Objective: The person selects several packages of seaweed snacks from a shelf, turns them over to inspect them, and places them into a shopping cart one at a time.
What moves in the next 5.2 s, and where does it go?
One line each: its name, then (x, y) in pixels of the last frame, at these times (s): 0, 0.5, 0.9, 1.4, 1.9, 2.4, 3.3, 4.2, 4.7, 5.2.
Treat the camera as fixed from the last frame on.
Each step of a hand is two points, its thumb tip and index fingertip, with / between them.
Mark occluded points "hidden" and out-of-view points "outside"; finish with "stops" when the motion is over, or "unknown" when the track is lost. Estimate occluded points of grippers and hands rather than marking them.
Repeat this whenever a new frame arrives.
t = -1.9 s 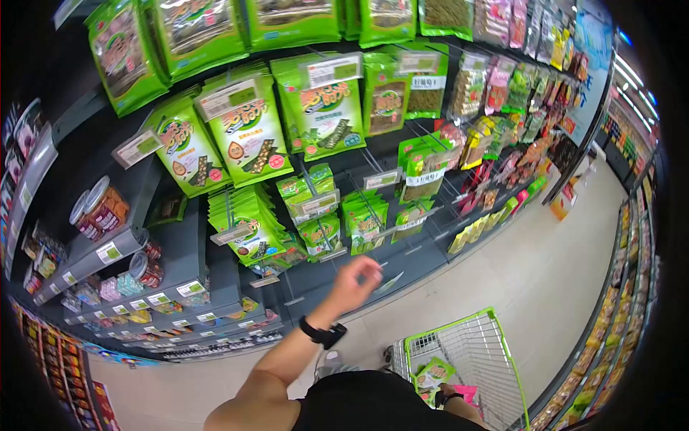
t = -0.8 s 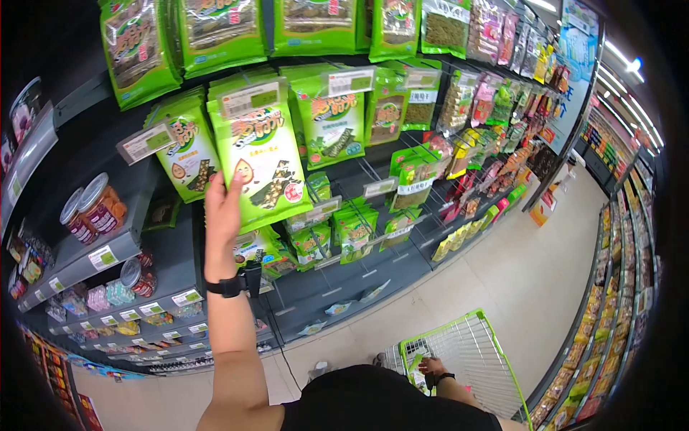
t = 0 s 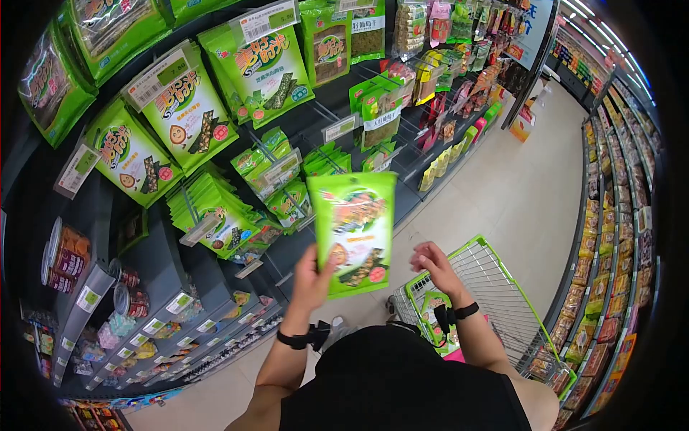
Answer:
green seaweed snack packet: (353, 233) (399, 266) (394, 257) (406, 261) (449, 281) (461, 290) (434, 311) hidden hidden hidden
green seaweed snack packet: (183, 110) (183, 110) (183, 110) (183, 110) (183, 110) (183, 110) (183, 110) (183, 110) (190, 117) (199, 154)
left hand: (336, 258)/(335, 248) (396, 290)/(387, 259) (396, 285)/(379, 252) (406, 274)/(401, 254) (422, 297)/(422, 270) (432, 294)/(432, 278) (418, 288)/(415, 281) (297, 307)/(293, 303) (266, 314)/(261, 311) (280, 297)/(277, 291)
right hand: (420, 258)/(416, 251) (390, 276)/(377, 266) (413, 266)/(392, 264) (424, 267)/(419, 258) (472, 279)/(437, 271) (473, 292)/(467, 288) (453, 307)/(452, 310) (205, 165)/(209, 162) (208, 152)/(206, 151) (227, 186)/(223, 168)

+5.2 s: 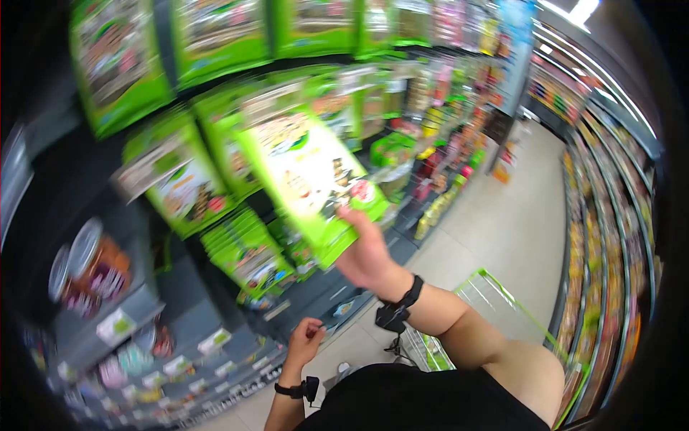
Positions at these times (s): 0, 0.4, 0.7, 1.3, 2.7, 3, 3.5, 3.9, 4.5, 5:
green seaweed snack packet: (309, 181) (363, 250) (359, 309) (484, 285) (503, 322) (477, 348) (464, 332) hidden hidden hidden
green seaweed snack packet: (179, 175) (179, 175) (179, 175) (179, 175) (179, 175) (179, 175) (179, 175) (179, 175) (180, 179) (193, 180)
left hand: (324, 330)/(320, 325) (352, 323)/(350, 316) (355, 324)/(346, 309) (471, 316)/(461, 296) (497, 337)/(495, 326) (475, 343)/(473, 336) (440, 332)/(436, 329) (353, 300)/(350, 298) (189, 217)/(163, 217) (185, 208)/(185, 208)
right hand: (339, 210)/(322, 197) (387, 287)/(378, 269) (402, 331)/(395, 314) (481, 331)/(487, 307) (498, 332)/(492, 331) (471, 358)/(469, 359) (465, 347)/(465, 351) (479, 283)/(479, 276) unknown

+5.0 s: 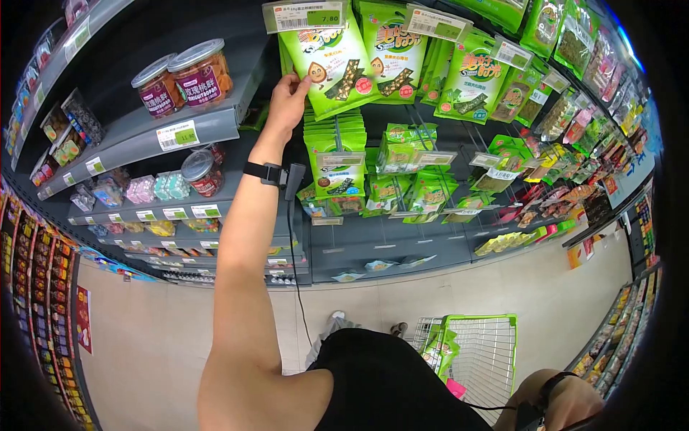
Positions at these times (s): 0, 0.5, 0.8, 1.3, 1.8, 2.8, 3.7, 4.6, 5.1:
green seaweed snack packet: (328, 59) (332, 64) (327, 70) (322, 97) (380, 187) (483, 279) (497, 325) (497, 335) (485, 346)
left hand: (308, 77)/(308, 80) (291, 74)/(306, 72) (286, 84)/(298, 81) (273, 116)/(285, 109) (329, 195)/(338, 185) (448, 277)/(453, 270) (478, 314)/(483, 297) (472, 335)/(479, 322) (470, 360)/(471, 342)

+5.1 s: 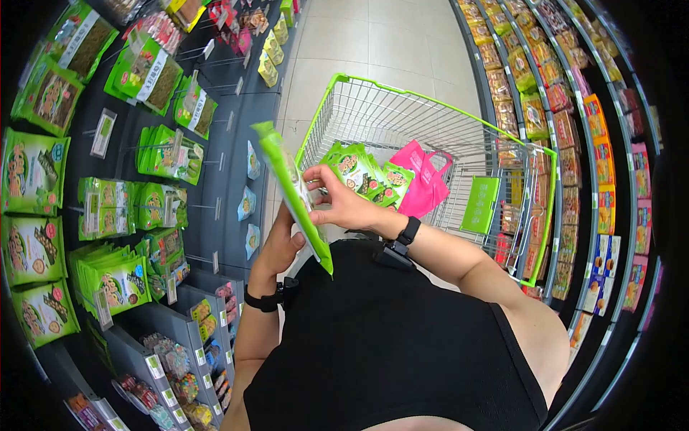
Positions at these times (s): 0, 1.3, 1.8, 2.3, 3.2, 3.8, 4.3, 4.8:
green seaweed snack packet: (294, 197) (356, 171) hidden hidden hidden hidden hidden hidden
green seaweed snack packet: (34, 249) (34, 249) (34, 249) (29, 244) (46, 278) (87, 251) (228, 176) (268, 190)
left hand: (298, 234)/(299, 192) (317, 224)/(313, 217) (172, 255)/(169, 249) (34, 274)/(32, 282) (45, 321)/(47, 314) (78, 300)/(78, 290) (219, 220)/(209, 215) (283, 226)/(268, 215)
right hand: (306, 216)/(302, 178) (377, 183)/(377, 173) (363, 172)/(363, 172) (351, 178)/(351, 178) (362, 187)/(362, 191) (372, 160)/(372, 164) (272, 200)/(256, 159) (260, 224)/(257, 163)

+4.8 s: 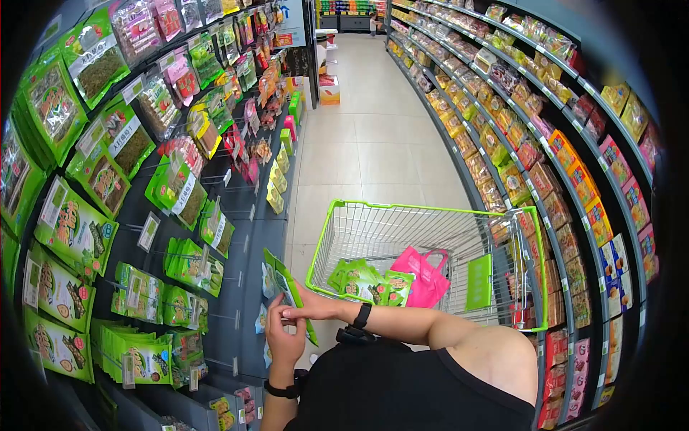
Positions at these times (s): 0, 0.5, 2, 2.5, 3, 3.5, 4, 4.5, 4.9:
green seaweed snack packet: (289, 293) (287, 298) (297, 269) (302, 275) (318, 280) (356, 266) (375, 285) (365, 283) hidden
left hand: (302, 317)/(291, 308) (265, 317)/(255, 313) (311, 303)/(278, 286) (313, 309)/(283, 292) (324, 311)/(306, 289) (349, 300)/(345, 287) (370, 315)/(366, 307) (307, 322)/(302, 315) (105, 370)/(100, 369)
right hand: (284, 315)/(280, 273) (299, 288)/(287, 290) (316, 273)/(307, 265) (317, 278)/(309, 271) (325, 283)/(316, 278) (371, 263)/(362, 264) (408, 280)/(402, 283) (387, 280)/(386, 282) (373, 276)/(375, 277)

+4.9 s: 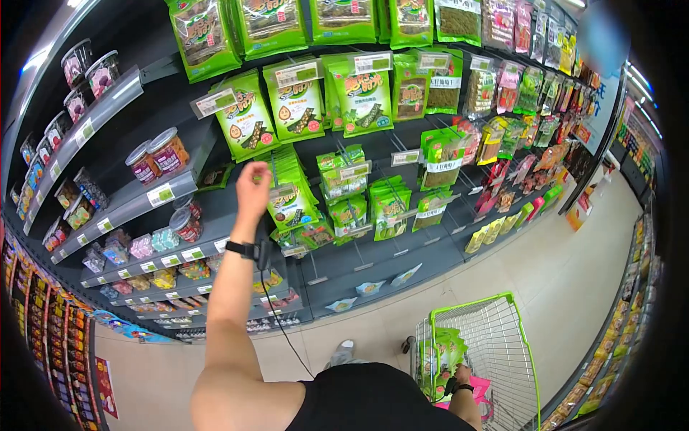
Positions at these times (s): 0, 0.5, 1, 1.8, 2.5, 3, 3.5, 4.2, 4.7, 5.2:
green seaweed snack packet: (245, 116) (247, 116) (232, 129) (278, 175) (473, 301) (461, 306) (431, 268) (424, 270) (443, 300) (488, 349)
left hand: (269, 173)/(266, 167) (250, 145)/(234, 147) (221, 156)/(227, 154) (265, 211)/(266, 203) (432, 342)/(446, 321) (421, 318)/(427, 308) (396, 286)/(401, 270) (398, 293)/(408, 272) (421, 307)/(427, 299) (447, 341)/(449, 337)
right hand: (457, 363)/(456, 365) (453, 342)/(454, 342) (442, 339)/(442, 341) (440, 336)/(442, 337) (454, 314)/(457, 305) (456, 325)/(458, 316) (440, 295)/(438, 286) (417, 294)/(420, 287) (440, 311)/(442, 308) (477, 365)/(483, 365)

